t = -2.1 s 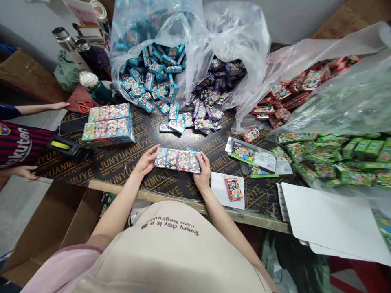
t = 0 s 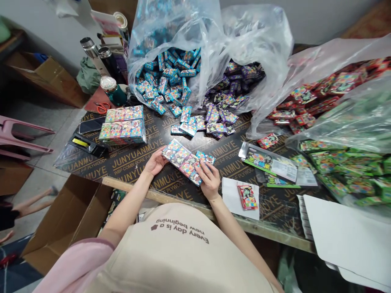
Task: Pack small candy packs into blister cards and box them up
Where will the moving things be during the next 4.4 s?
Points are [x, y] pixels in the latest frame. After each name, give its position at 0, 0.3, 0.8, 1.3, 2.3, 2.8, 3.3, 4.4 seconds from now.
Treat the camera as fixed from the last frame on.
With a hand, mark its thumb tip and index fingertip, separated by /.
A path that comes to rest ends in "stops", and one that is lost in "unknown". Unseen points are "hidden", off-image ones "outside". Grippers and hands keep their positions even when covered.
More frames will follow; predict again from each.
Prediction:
long printed candy blister sleeve: [184, 161] [184, 162] [184, 162] [188, 171] [191, 175] [198, 188] [187, 183] [177, 183]
left hand: [162, 151]/[166, 145] [162, 153]/[166, 148] [162, 151]/[166, 147] [196, 190]/[198, 154] [194, 184]/[196, 161] [207, 197]/[207, 170] [198, 193]/[203, 168] [185, 202]/[198, 175]
right hand: [201, 173]/[194, 168] [202, 173]/[196, 165] [203, 173]/[196, 165] [198, 171]/[197, 174] [202, 183]/[199, 170] [210, 197]/[209, 181] [210, 191]/[210, 186] [204, 193]/[202, 194]

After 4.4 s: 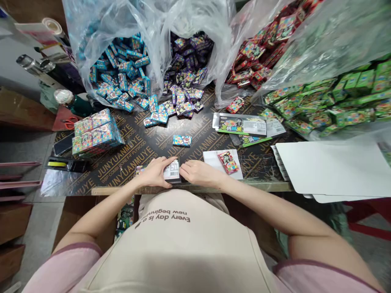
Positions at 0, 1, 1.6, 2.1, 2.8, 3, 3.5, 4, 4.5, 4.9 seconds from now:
long printed candy blister sleeve: [159, 171] [149, 164] [149, 164] [150, 159] [149, 160] [150, 163] [141, 158] [146, 159] stops
left hand: [171, 186]/[177, 157] [172, 160]/[168, 152] [159, 156]/[158, 146] [161, 168]/[148, 145] [157, 170]/[162, 155] [154, 172]/[157, 152] [148, 164]/[163, 153] [154, 167]/[173, 162] [156, 173]/[163, 171] [153, 170]/[163, 167]
right hand: [183, 172]/[184, 173] [179, 151]/[176, 153] [177, 150]/[174, 147] [170, 148]/[167, 143] [171, 159]/[170, 158] [172, 159]/[174, 160] [168, 157]/[166, 161] [169, 165]/[171, 173] [167, 176]/[158, 171] [169, 175]/[157, 173]

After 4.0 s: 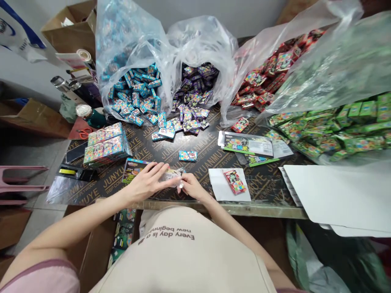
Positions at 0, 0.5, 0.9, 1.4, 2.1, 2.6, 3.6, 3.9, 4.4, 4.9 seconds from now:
long printed candy blister sleeve: [153, 173] [149, 175] [151, 176] [149, 179] [137, 179] [140, 179] [147, 181] [145, 182] [152, 184] [152, 177]
blue candy pack: hidden [184, 174] [184, 176] [184, 176] [183, 175] [187, 144] stops
red candy pack: hidden hidden hidden [176, 179] [176, 180] [186, 167] [173, 181] [171, 181] [171, 184] [172, 173]
left hand: [160, 181]/[179, 178] [161, 188]/[169, 187] [158, 185]/[168, 182] [153, 186]/[162, 176] [145, 184]/[142, 161] [148, 186]/[145, 163] [154, 190]/[153, 165] [153, 191]/[152, 165] [156, 193]/[154, 165] [160, 185]/[154, 158]
right hand: [174, 180]/[176, 190] [173, 193]/[163, 186] [175, 191]/[162, 188] [194, 185]/[178, 187] [172, 189]/[176, 173] [192, 172]/[183, 156] [180, 186]/[168, 173] [176, 190]/[168, 172] [174, 193]/[168, 175] [186, 156]/[186, 147]

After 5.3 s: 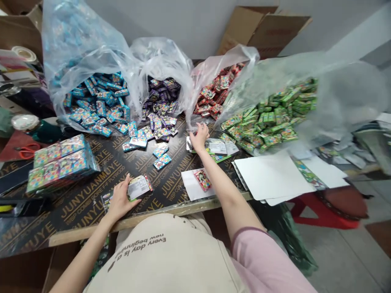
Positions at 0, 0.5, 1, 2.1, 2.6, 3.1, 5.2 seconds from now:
long printed candy blister sleeve: [128, 193] [129, 192] [127, 191] [126, 190] [133, 187] [152, 185] [144, 198]
green candy pack: hidden [253, 134] [178, 158] [156, 173] [161, 178] [172, 177] hidden
left hand: [138, 197]/[129, 174] [139, 195]/[130, 174] [150, 179]/[134, 158] [137, 196]/[134, 169] [146, 193]/[137, 164] [159, 194]/[145, 163] [130, 172]/[134, 171]
right hand: [193, 133]/[197, 124] [248, 135]/[253, 131] [179, 164]/[183, 155] [157, 184]/[157, 166] [162, 190]/[159, 170] [172, 192]/[165, 166] unknown

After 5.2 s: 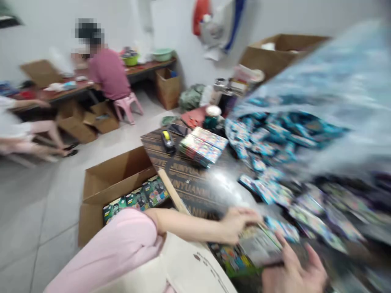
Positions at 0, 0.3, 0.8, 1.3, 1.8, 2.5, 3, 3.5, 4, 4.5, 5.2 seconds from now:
long printed candy blister sleeve: [247, 251] [265, 262] [272, 271] [275, 275] [278, 276] [271, 272] [272, 272] [267, 268] [275, 242] [272, 241] [222, 184]
red candy pack: hidden hidden hidden hidden hidden hidden hidden hidden hidden [268, 237] [226, 184]
green candy pack: hidden hidden hidden hidden hidden hidden hidden hidden [287, 270] [288, 264] [242, 185]
left hand: [267, 221]/[260, 218] [282, 236]/[272, 223] [297, 249]/[280, 221] [289, 256]/[303, 240] [285, 256]/[307, 248] [286, 255]/[287, 257] [282, 254]/[281, 252] [283, 257]/[283, 248] [264, 250]/[278, 255] [246, 242]/[257, 206] [218, 176]/[220, 172]

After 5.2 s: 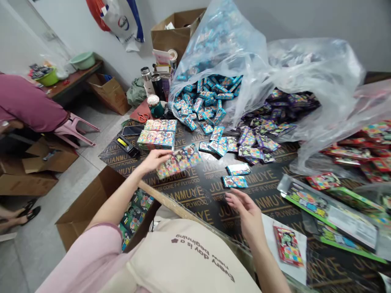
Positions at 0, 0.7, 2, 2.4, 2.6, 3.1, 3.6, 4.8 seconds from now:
long printed candy blister sleeve: [178, 162] [159, 121] [165, 126] [169, 126] [172, 124] [171, 124] [171, 124] [165, 124]
left hand: [171, 158]/[174, 153] [160, 116]/[159, 115] [179, 127]/[175, 123] [184, 124]/[181, 114] [168, 146]/[178, 126] [166, 151]/[174, 135] [161, 131]/[170, 114] [238, 216]/[250, 205]
right hand: [231, 196]/[231, 189] [216, 198]/[214, 195] [222, 197]/[216, 197] [222, 198]/[216, 197] [222, 197]/[216, 196] [223, 197]/[216, 196] [223, 196]/[217, 196] [299, 205]/[303, 195]

